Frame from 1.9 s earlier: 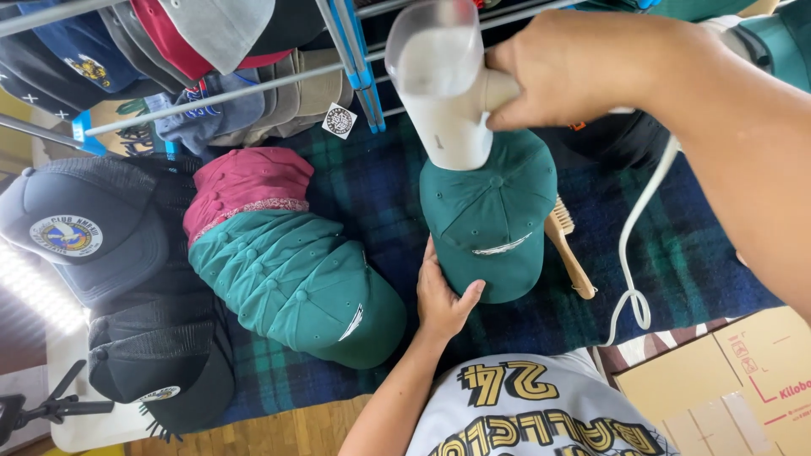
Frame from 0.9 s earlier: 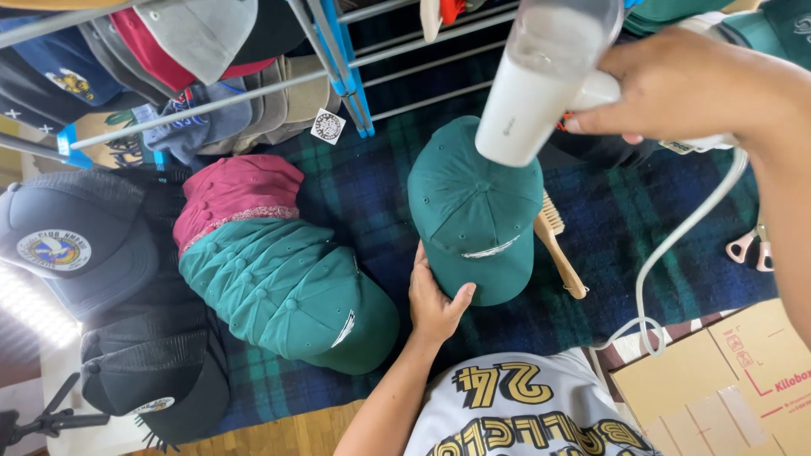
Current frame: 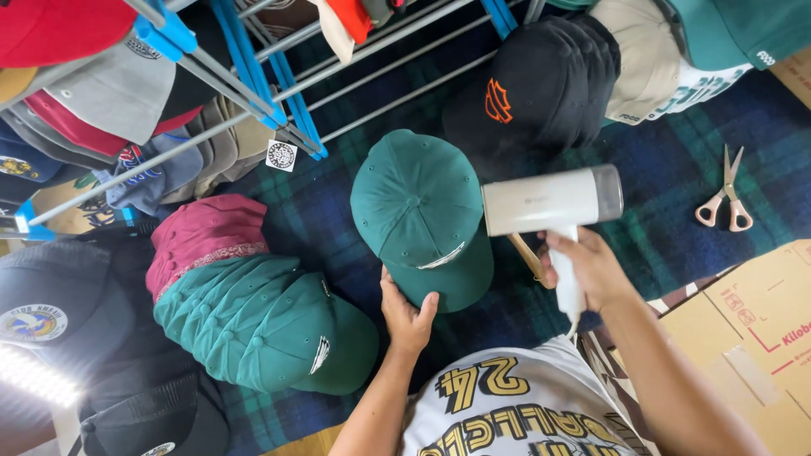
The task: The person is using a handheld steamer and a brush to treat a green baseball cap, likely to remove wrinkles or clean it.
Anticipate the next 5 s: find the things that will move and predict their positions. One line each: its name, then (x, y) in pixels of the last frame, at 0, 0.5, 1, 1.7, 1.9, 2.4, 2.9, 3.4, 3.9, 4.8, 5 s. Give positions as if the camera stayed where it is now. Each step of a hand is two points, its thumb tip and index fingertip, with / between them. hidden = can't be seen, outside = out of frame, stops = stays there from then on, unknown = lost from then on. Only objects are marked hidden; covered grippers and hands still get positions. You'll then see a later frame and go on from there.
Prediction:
white handheld steamer: (553, 205) (553, 211) (530, 276) (526, 284) (481, 313) (507, 300) (521, 273) (384, 188) (303, 175) (389, 116) (370, 116)
left hand: (438, 293)/(406, 271) (438, 292)/(404, 272) (438, 291)/(404, 272) (375, 301)/(378, 263) (368, 301)/(374, 263) (391, 294)/(387, 262) (424, 295)/(400, 270) stops
right hand: (546, 237)/(542, 238) (541, 242)/(536, 255) (503, 285)/(519, 292) (529, 329)/(552, 298) (509, 356)/(527, 343) (537, 341)/(558, 323) (508, 314)/(547, 257) (413, 254)/(451, 202) (355, 211)/(382, 172) (427, 146)/(441, 124) (412, 141)/(422, 119)

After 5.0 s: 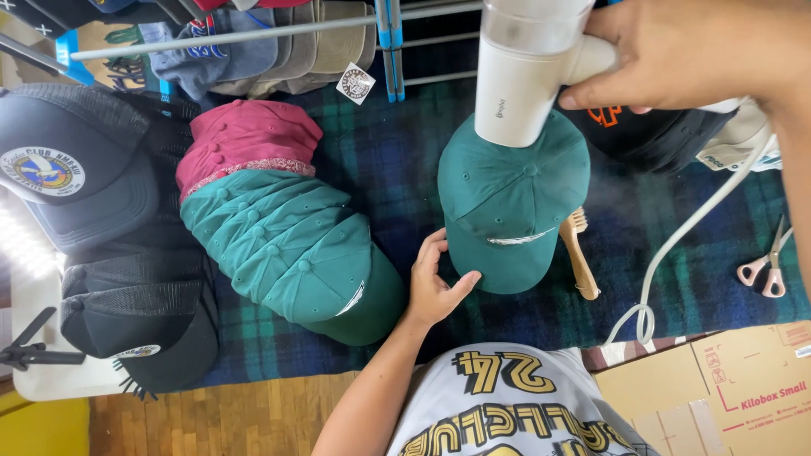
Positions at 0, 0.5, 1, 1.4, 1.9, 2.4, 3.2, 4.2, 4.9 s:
white handheld steamer: (528, 66) (447, 111) (577, 73) (597, 79) (642, 151) (536, 260) (638, 256) (684, 242) (708, 229)
wooden brush: (577, 247) (577, 247) (577, 247) (577, 247) (577, 247) (577, 247) (577, 247) (577, 247) (608, 232)
right hand: (569, 106)/(580, 88) (512, 155)/(528, 120) (616, 115)/(644, 104) (628, 133)/(657, 123) (659, 213)/(711, 216) (573, 287)/(590, 248) (602, 280)/(588, 301) (682, 267)/(648, 265) (583, 261)/(604, 244)

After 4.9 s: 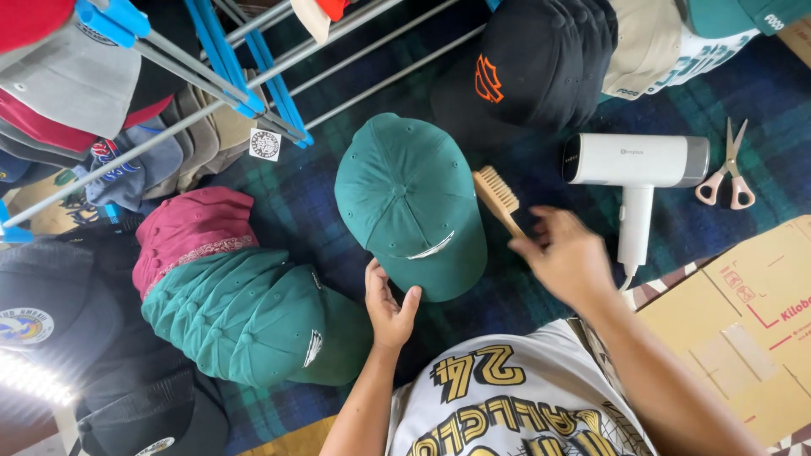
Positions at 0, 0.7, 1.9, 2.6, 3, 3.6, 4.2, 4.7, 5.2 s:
wooden brush: (506, 213) (460, 306) (411, 343) (453, 276) (436, 211) (467, 145) (401, 121) (248, 184) (295, 257)
left hand: (420, 283)/(401, 277) (419, 282)/(402, 270) (381, 281)/(398, 263) (387, 277)/(402, 276) (389, 278)/(401, 286) (387, 278)/(401, 283) (384, 280)/(400, 278) (381, 280)/(399, 277) (349, 289)/(351, 259)
right hand: (523, 235)/(538, 212) (494, 311)/(486, 289) (470, 329)/(464, 312) (505, 268)/(494, 262) (504, 205)/(502, 189) (511, 143)/(507, 143) (436, 94)/(445, 99) (326, 136)/(345, 142) (351, 270)/(350, 269)

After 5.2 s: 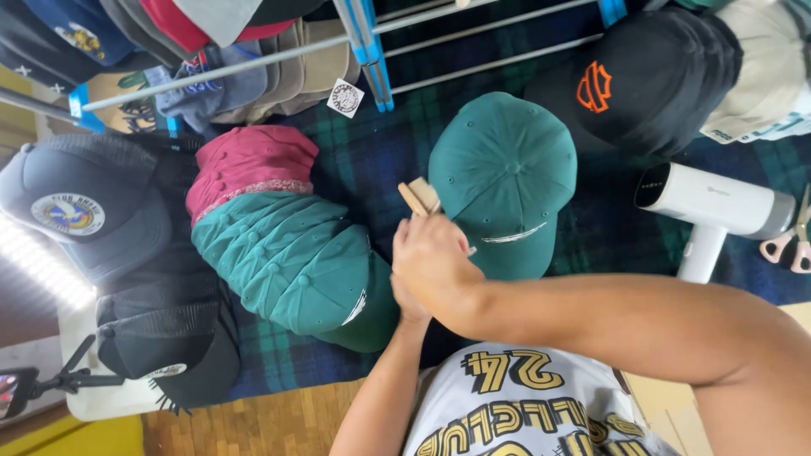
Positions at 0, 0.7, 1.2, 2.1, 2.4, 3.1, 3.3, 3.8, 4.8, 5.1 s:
green baseball cap with eagle logo: (503, 185) (503, 185) (501, 193) (514, 192) (521, 188) (561, 202) (575, 203) (573, 212) (609, 295) (474, 310)
wooden brush: (424, 206) (631, 243) (630, 234) stops
left hand: (403, 262)/(409, 233) (432, 248)/(433, 223) (450, 246)/(436, 220) (402, 179)/(424, 145) (399, 176)/(438, 124) (404, 141)/(441, 110) (460, 165)/(465, 122) (451, 230)/(442, 219) (519, 381)/(524, 362) (417, 316)/(419, 323)
right hand: (425, 241)/(423, 240) (639, 275)/(637, 262) (550, 235)/(550, 217) (606, 159)/(570, 123) (611, 169)/(561, 111) (710, 127)/(630, 112) (685, 127)/(631, 122) (627, 258)/(609, 242) (621, 302)/(626, 273) (517, 314)/(502, 288)

